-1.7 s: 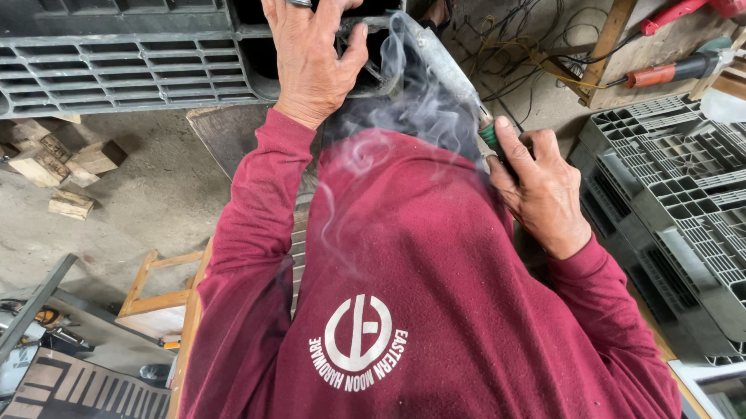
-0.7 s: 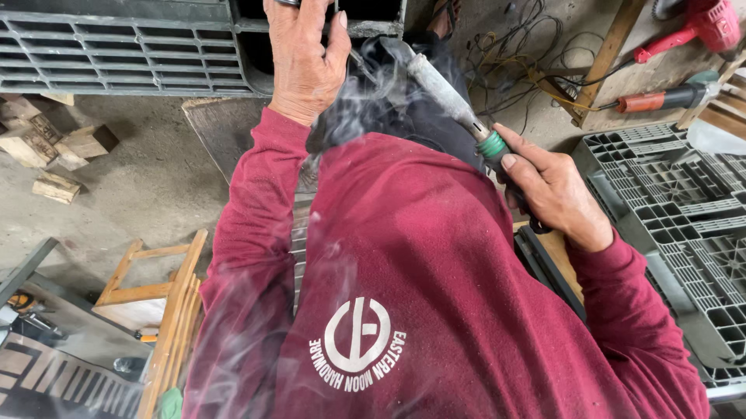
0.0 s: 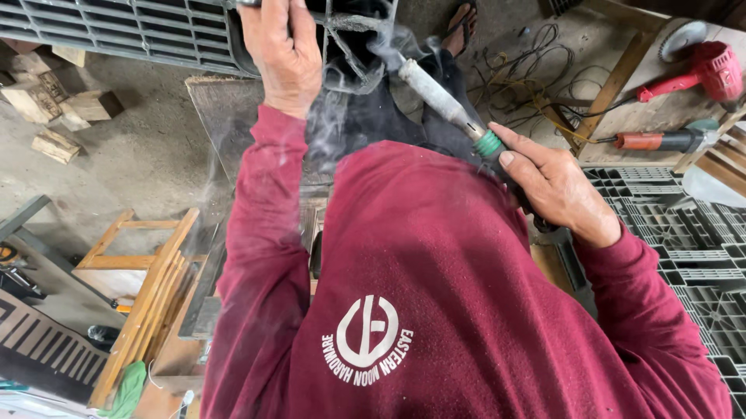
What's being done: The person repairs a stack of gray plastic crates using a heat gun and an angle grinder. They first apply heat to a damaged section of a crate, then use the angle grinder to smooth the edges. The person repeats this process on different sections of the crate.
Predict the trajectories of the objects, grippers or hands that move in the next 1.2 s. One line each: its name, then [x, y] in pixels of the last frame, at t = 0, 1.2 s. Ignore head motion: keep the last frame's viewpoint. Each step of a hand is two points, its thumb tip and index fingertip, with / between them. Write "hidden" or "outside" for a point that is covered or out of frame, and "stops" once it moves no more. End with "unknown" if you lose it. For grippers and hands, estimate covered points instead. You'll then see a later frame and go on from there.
plastic welding iron with green and black handle: [472, 128] [441, 96]
left hand: outside [283, 17]/outside
right hand: [506, 153]/[494, 117] [465, 145]/[466, 96]

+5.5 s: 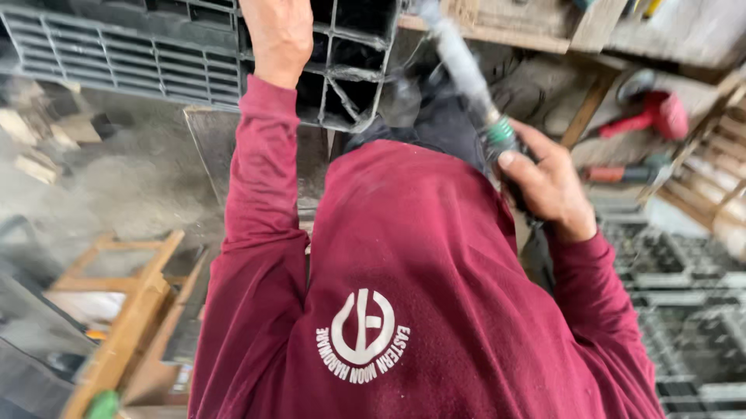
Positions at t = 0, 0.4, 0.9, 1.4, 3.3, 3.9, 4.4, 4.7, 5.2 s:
plastic welding iron with green and black handle: [487, 114] [478, 118] [505, 110] [525, 109] outside outside outside outside outside
left hand: outside/[290, 1] [309, 122]/[266, 120] [328, 144]/[283, 145] [501, 155]/[501, 150] unknown
right hand: [502, 155]/[496, 119] [516, 156]/[503, 110] [527, 142]/[524, 93] [546, 164]/[528, 127] outside outside outside outside outside

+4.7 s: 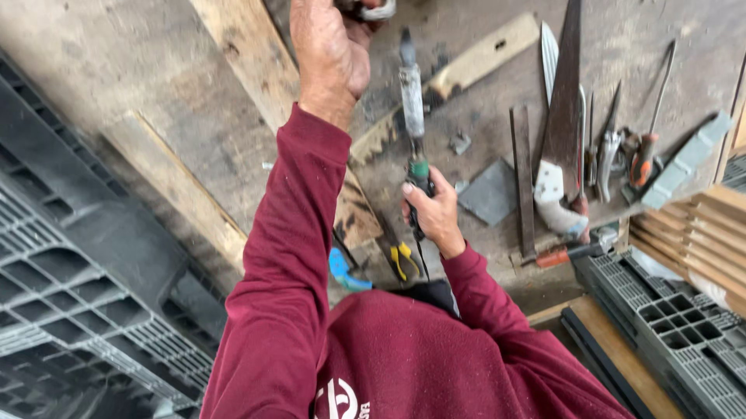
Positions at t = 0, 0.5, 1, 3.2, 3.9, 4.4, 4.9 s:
plastic welding iron with green and black handle: [416, 147] [402, 196] [335, 292] [287, 334] [291, 328] [287, 326] [290, 321]
crumpled gray rag: [368, 8] [355, 206] [304, 334] hidden [191, 377] [179, 382] [239, 300]
left hand: outside [344, 195]/[340, 185] [316, 326]/[301, 308] [193, 370]/[196, 370] [226, 355]/[219, 352] [233, 325]/[224, 318] [209, 315]/[209, 312]
right hand: [405, 186]/[409, 176] [398, 230]/[397, 214] [343, 323]/[343, 303] [288, 365]/[289, 341] [293, 359]/[293, 336] stops

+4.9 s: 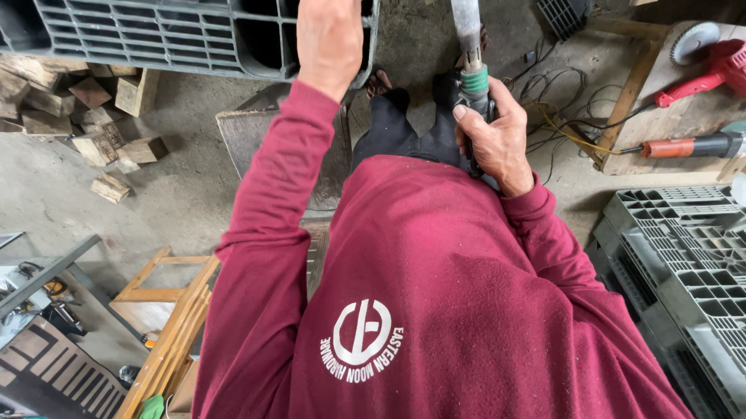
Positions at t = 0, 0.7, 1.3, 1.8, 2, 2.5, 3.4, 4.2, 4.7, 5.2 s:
plastic welding iron with green and black handle: [472, 61] outside outside outside outside outside outside hidden hidden hidden
left hand: outside outside outside outside outside outside outside [567, 6]/outside [552, 23]/outside [703, 108]/[713, 53]
right hand: [458, 110]/[464, 81] outside outside outside outside outside outside outside [530, 13]/outside [689, 74]/[723, 48]

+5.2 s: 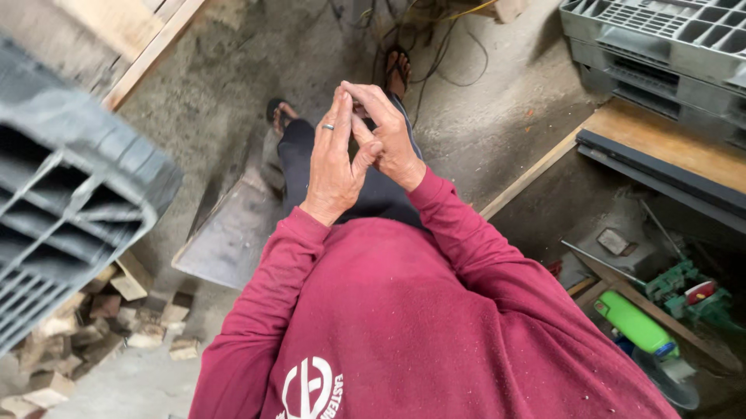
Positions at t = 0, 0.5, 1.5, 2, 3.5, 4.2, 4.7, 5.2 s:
orange and gray angle grinder: outside outside [431, 78] [323, 187] [185, 240] [194, 210] [192, 218] [192, 203]
left hand: [378, 142]/[344, 92] [567, 20]/outside [423, 133]/[403, 117] [372, 239]/[340, 227] [257, 299]/[211, 305] [267, 279]/[221, 262] unknown
right hand: [351, 114]/[345, 84] outside [425, 104]/[426, 83] [331, 220]/[319, 192] [183, 277]/[174, 247] [190, 235]/[187, 213] [190, 248]/[176, 220] [189, 231]/[180, 204]

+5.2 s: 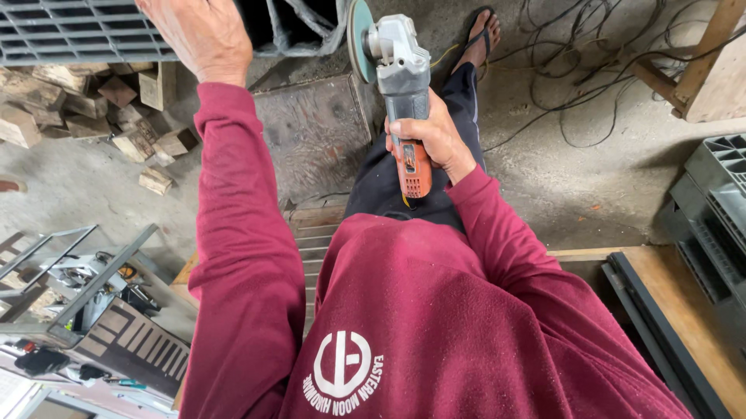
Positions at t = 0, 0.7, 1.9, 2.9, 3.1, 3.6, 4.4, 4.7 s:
orange and gray angle grinder: [406, 102] [421, 51] [437, 10] [445, 54] [442, 30] [437, 14] [440, 55] [436, 59]
right hand: [395, 127]/[394, 94] [412, 77]/[411, 37] [422, 40]/outside [443, 85]/[426, 48] [438, 61]/[424, 20] [420, 48]/outside [426, 87]/[429, 29] [422, 85]/[424, 46]

